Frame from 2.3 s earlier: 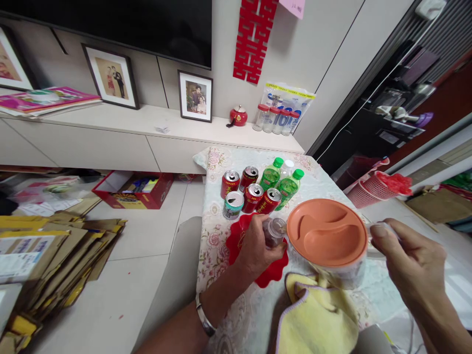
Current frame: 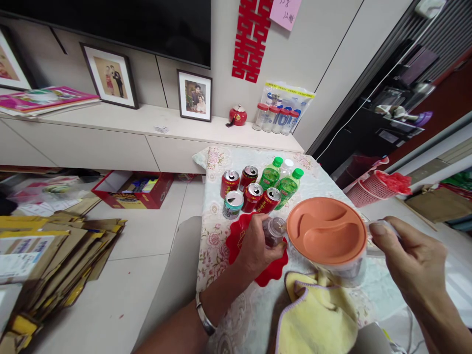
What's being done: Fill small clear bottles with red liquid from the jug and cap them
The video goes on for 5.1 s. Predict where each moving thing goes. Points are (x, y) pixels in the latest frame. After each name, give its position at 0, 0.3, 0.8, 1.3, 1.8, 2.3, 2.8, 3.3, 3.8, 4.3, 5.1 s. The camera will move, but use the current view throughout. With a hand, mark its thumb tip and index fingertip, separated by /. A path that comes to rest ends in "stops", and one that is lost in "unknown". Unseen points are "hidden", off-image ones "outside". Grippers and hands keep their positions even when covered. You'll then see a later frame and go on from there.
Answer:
clear jug with orange lid: (327, 237) (327, 238) (327, 238) (327, 238) (327, 237) (326, 237) (326, 237) (326, 238) (326, 237) (328, 226) (330, 217)

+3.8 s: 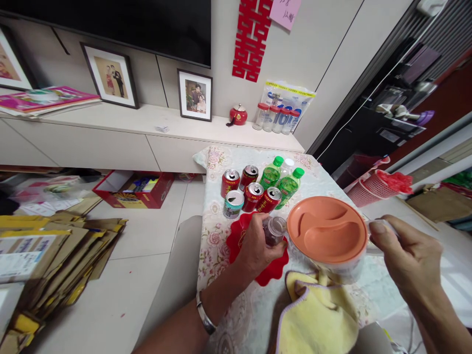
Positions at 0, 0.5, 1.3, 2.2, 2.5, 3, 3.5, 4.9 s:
clear jug with orange lid: (327, 236) (330, 225) (331, 217) (335, 215) stops
white bottle cap: hidden hidden hidden hidden hidden (312, 242) (277, 231) (285, 231)
left hand: (282, 243)/(269, 219) (281, 243)/(268, 218) (281, 243)/(267, 218) (289, 248)/(268, 219) (283, 256)/(265, 213) (276, 255)/(271, 226) stops

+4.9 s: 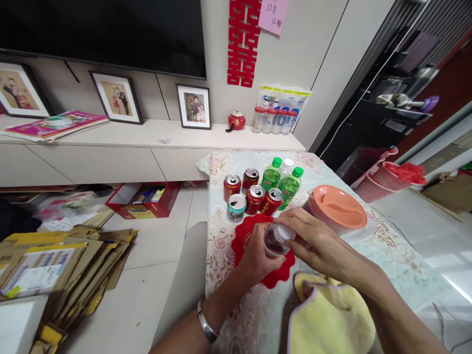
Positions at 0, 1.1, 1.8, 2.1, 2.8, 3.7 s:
right hand: (289, 237)/(276, 234) (298, 226)/(281, 229) (285, 233)/(283, 235) (279, 235)/(290, 236) (278, 241)/(292, 234) (284, 240)/(278, 231)

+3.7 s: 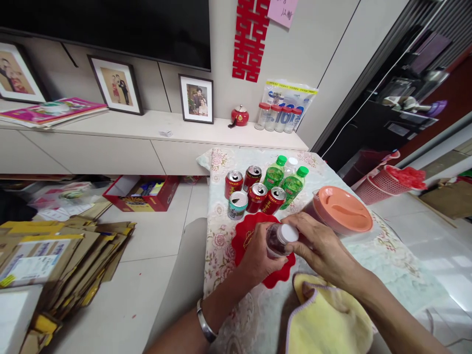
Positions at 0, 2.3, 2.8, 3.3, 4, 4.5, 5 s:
small clear bottle with teal label: (278, 242) hidden (272, 247) (273, 251) (267, 247) (265, 251) (266, 247)
white bottle cap: (289, 233) hidden hidden (278, 240) (271, 238) stops
yellow cloth: (327, 318) (291, 271) (300, 278) (287, 282) (284, 278) (275, 288) (278, 274)
right hand: (288, 241)/(281, 232) (279, 240)/(278, 220) (293, 220)/(285, 229) (285, 228)/(278, 233) (292, 234)/(278, 229) (282, 245)/(275, 237) (291, 240)/(277, 232)

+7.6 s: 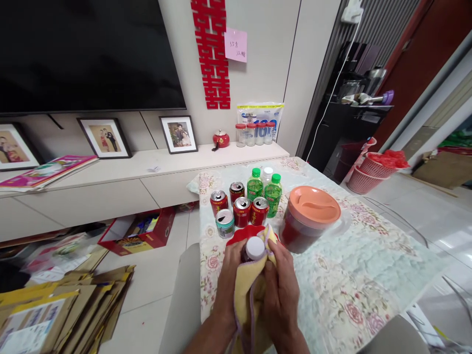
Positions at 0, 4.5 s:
small clear bottle with teal label: (252, 259) (300, 303)
white bottle cap: (255, 247) (321, 303)
yellow cloth: (251, 293) (298, 272)
left hand: (256, 258)/(252, 243) (303, 299)/(273, 260)
right hand: (269, 259)/(266, 241) (295, 308)/(298, 263)

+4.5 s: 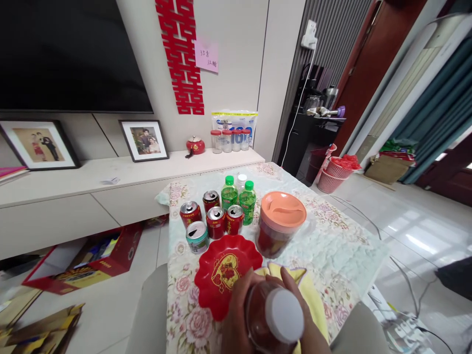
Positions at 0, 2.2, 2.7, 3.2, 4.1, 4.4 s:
small clear bottle with teal label: (268, 317) (280, 180) stops
white bottle cap: (285, 315) hidden hidden (282, 169) stops
small clear bottle with pale label: (240, 186) (240, 186) (246, 177) (241, 201) (228, 259) (232, 259)
white bottle cap: (242, 177) (242, 177) (251, 164) (244, 186) (224, 249) (281, 242)
right hand: (266, 322)/(270, 272) (247, 171)/(248, 170) (243, 168)/(248, 164) unknown

